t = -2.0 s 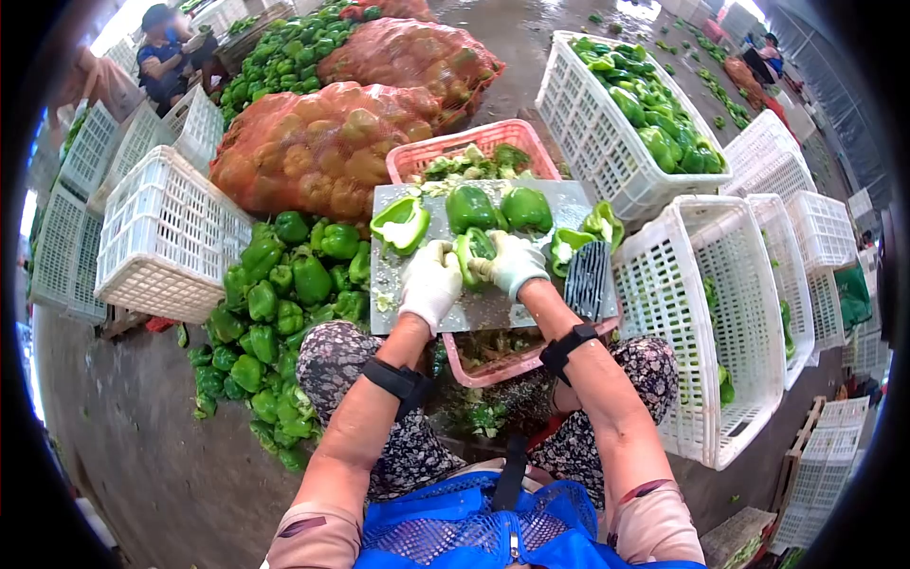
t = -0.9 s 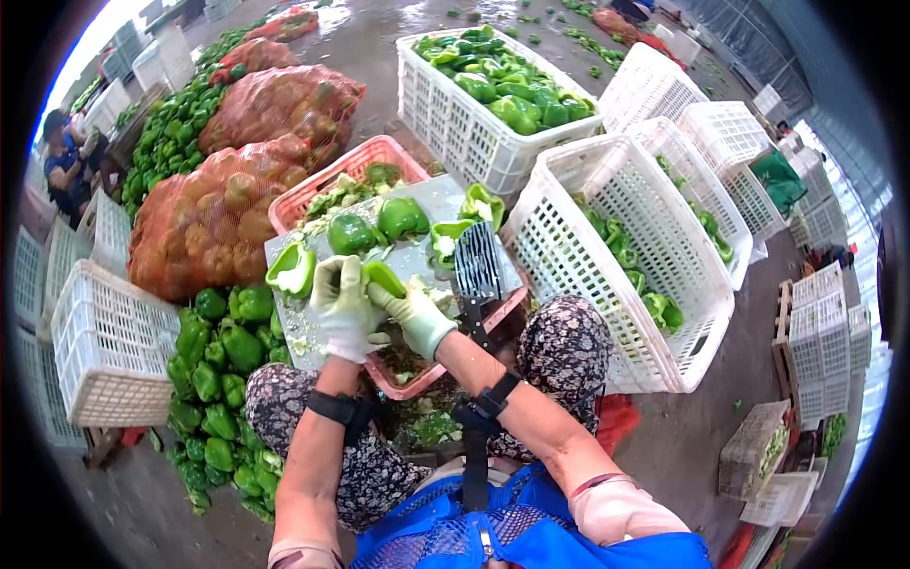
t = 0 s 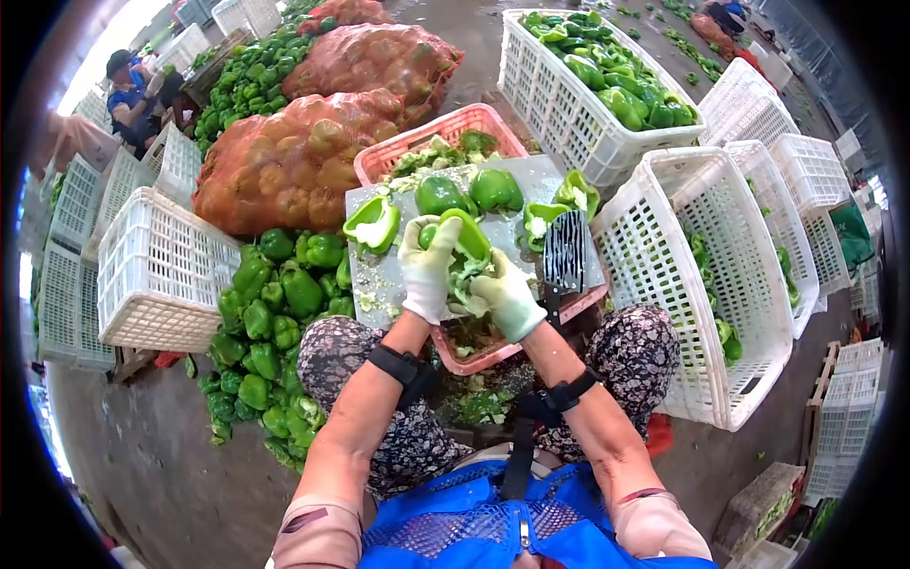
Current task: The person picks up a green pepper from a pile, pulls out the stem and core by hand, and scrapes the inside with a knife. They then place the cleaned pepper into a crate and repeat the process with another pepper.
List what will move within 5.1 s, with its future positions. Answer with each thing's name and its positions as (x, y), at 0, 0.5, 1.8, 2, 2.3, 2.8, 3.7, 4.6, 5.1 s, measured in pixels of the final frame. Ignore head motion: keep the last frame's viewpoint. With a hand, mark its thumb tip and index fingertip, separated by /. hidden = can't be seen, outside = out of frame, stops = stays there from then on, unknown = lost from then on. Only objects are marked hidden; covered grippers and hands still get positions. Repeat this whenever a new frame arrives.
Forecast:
green pepper half: (464, 238) (457, 248) (525, 233) (475, 246) (504, 240) (655, 215) hidden hidden hidden
green pepper half: (496, 191) (496, 191) (496, 191) (496, 191) (496, 191) (496, 191) (483, 192) (469, 226) (469, 231)
left hand: (449, 222)/(443, 224) (407, 213)/(446, 215) (448, 235)/(441, 217) (450, 224)/(477, 223) (444, 214)/(480, 223) (471, 242)/(483, 238) (435, 221)/(448, 215) (459, 228)/(451, 208) (478, 242)/(457, 207)
right hand: (472, 281)/(468, 250) (460, 271)/(468, 232) (526, 257)/(535, 223) (495, 269)/(485, 218) (511, 258)/(512, 229) (650, 236)/(641, 229) (497, 206)/(475, 172) (465, 240)/(480, 220) (469, 240)/(479, 224)

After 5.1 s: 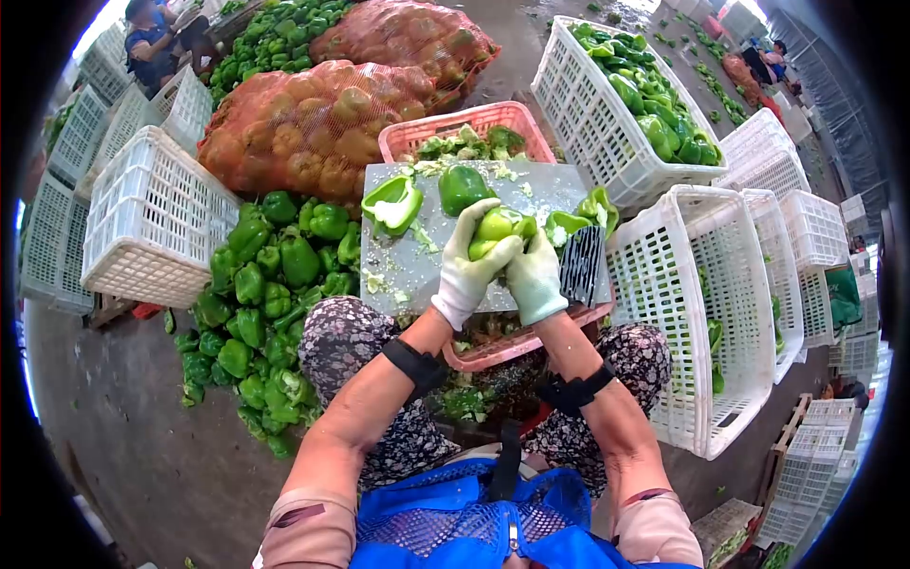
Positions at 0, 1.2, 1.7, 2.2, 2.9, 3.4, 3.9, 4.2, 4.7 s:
green pepper half: (502, 230) (487, 229) (496, 241) (515, 241) (473, 207) (517, 256) (490, 269) (514, 253) (565, 256)
left hand: (515, 245)/(498, 205) (463, 201)/(491, 201) (475, 212)/(488, 204) (515, 250)/(525, 206) (466, 217)/(470, 201) (503, 266)/(507, 241) (497, 270)/(508, 252) (509, 253)/(512, 234) (492, 237)/(494, 219)
right hand: (499, 240)/(509, 224) (504, 234)/(514, 198) (540, 197)/(533, 210) (524, 239)/(521, 220) (568, 240)/(529, 231) (527, 237)/(511, 230) (583, 236)/(553, 240) (512, 252)/(530, 224) (580, 253)/(560, 232)

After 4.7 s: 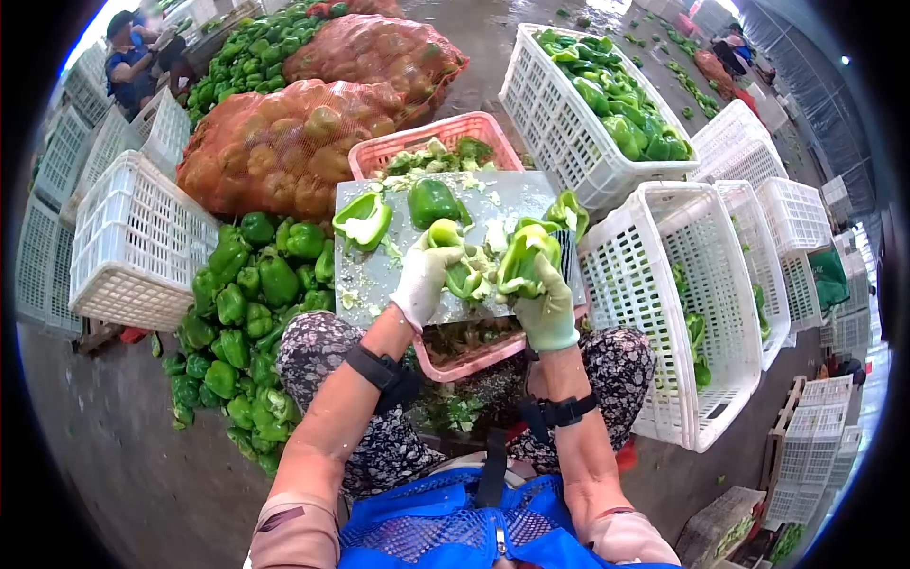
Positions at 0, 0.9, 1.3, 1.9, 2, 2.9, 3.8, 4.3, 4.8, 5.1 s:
green pepper half: (567, 213) (567, 213) (567, 213) (567, 213) (567, 213) (480, 181) (439, 255) (422, 235) (434, 261) (432, 248)
torn green pepper piece: (454, 259) (464, 264) (487, 285) (739, 287) hidden hidden hidden hidden hidden hidden
left hand: (458, 247)/(459, 229) (463, 237)/(475, 231) (488, 251)/(513, 245) (432, 224)/(467, 239) (441, 225)/(474, 241) (415, 211)/(431, 213) (429, 228)/(443, 220) (423, 239)/(424, 205) (430, 251)/(450, 224) (411, 244)/(434, 202)
right hand: (544, 256)/(523, 237) (693, 274)/(707, 259) (500, 284)/(485, 280) (739, 290)/(765, 279) (714, 264)/(728, 247) (481, 211)/(486, 186) (452, 284)/(462, 263) (449, 249)/(457, 233) (451, 281)/(440, 270) (466, 359)/(455, 353)

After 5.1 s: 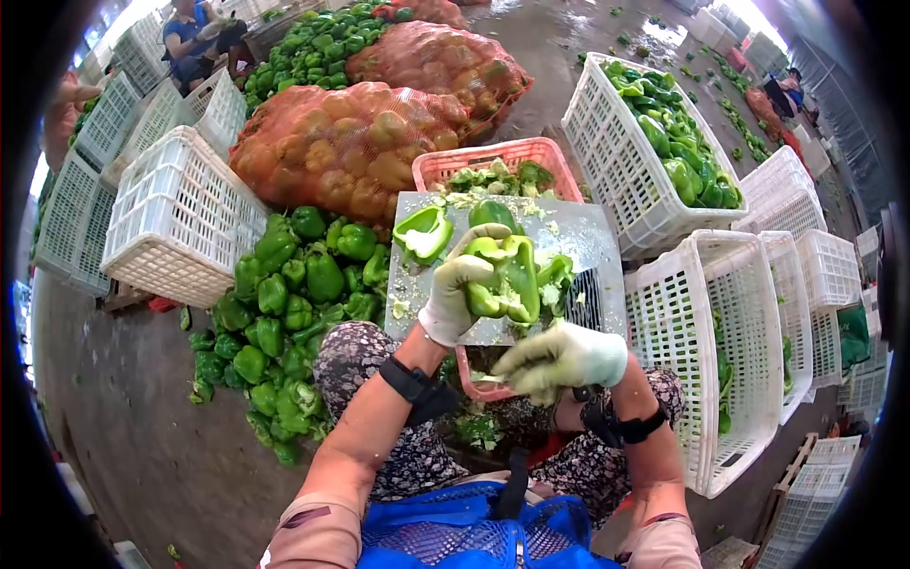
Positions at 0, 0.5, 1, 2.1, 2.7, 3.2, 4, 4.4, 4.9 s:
green pepper half: (503, 277) (550, 277) (518, 287) (534, 281) (513, 274) (598, 253) (573, 292) (556, 314) (559, 314)
left hand: (483, 270)/(508, 231) (515, 269)/(529, 234) (499, 240)/(531, 249) (545, 282)/(546, 251) (498, 247)/(515, 238) (488, 244)/(501, 239) (519, 244)/(547, 258) (542, 312)/(552, 297) (551, 310)/(557, 288)
right hand: (521, 388)/(509, 380) (547, 302)/(544, 273) (544, 290)/(521, 261) (539, 275)/(542, 264) (569, 268)/(576, 265) (587, 270)/(604, 239) (584, 308)/(578, 282) (565, 311)/(576, 291) (571, 307)/(572, 295)

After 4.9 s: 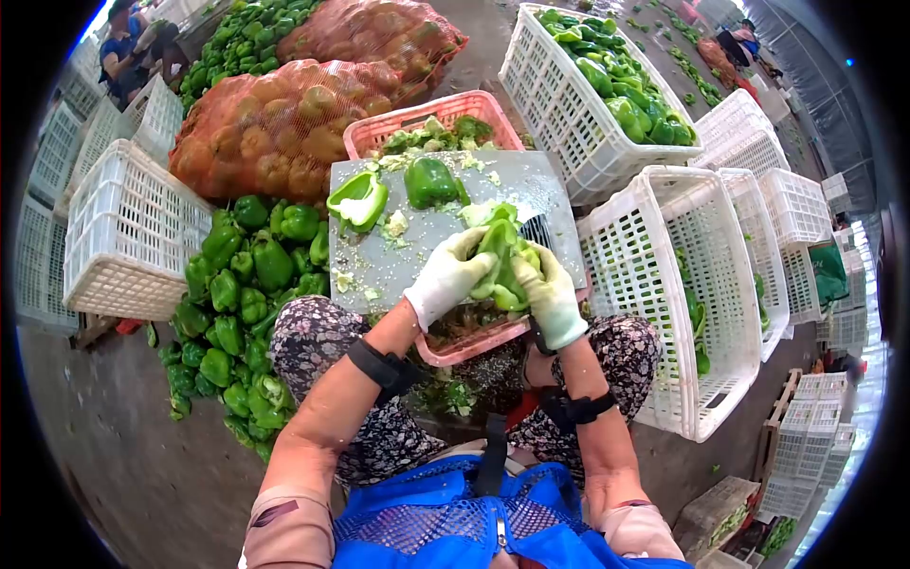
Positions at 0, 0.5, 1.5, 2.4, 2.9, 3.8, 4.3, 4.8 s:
green pepper half: (503, 263) (561, 253) hidden hidden hidden hidden hidden hidden
green pepper half: (491, 215) (491, 215) (489, 228) (458, 234) (471, 240) (435, 222) (432, 225) (468, 250)
left hand: (496, 260)/(500, 237) (502, 282)/(507, 274) (467, 252)/(463, 251) (457, 232)/(475, 188) (497, 274)/(487, 195) (435, 224)/(456, 179) (419, 214)/(458, 189) (449, 229)/(484, 206)
right hand: (517, 255)/(519, 243) (583, 258)/(597, 237) (504, 220)/(496, 213) (510, 225)/(506, 224) (469, 269)/(463, 244) (449, 243)/(455, 221) (451, 272)/(443, 263) (479, 258)/(469, 249)

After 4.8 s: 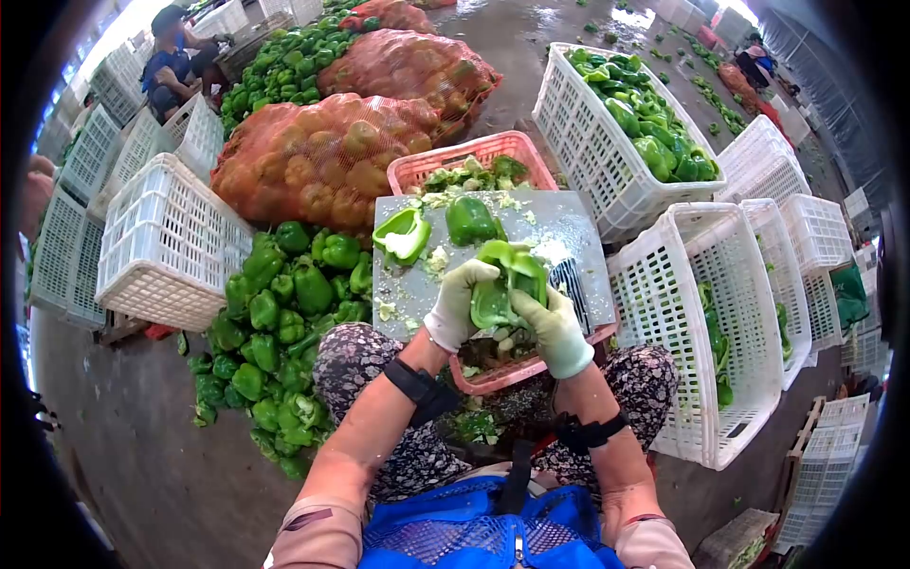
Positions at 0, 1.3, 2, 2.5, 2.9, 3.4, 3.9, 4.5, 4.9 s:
green pepper half: (508, 286) (531, 289) (733, 262) hidden hidden hidden hidden hidden hidden
green pepper half: (472, 220) (472, 220) (472, 220) (458, 212) (480, 211) (505, 261) (508, 259) (496, 256) (486, 265)
left hand: (491, 267)/(522, 246) (532, 272)/(535, 257) (500, 263)/(510, 262) (462, 248)/(468, 242) (442, 243)/(447, 237) (485, 245)/(502, 240) (518, 274)/(502, 245) (500, 252)/(494, 236) (453, 233)/(475, 228)
right hand: (517, 293)/(507, 284) (542, 284)/(533, 276) (730, 264)/(759, 253) (448, 233)/(465, 188) (478, 226)/(489, 194) (548, 251)/(513, 251) (512, 267)/(511, 256) (505, 276)/(506, 254) (522, 284)/(526, 242)

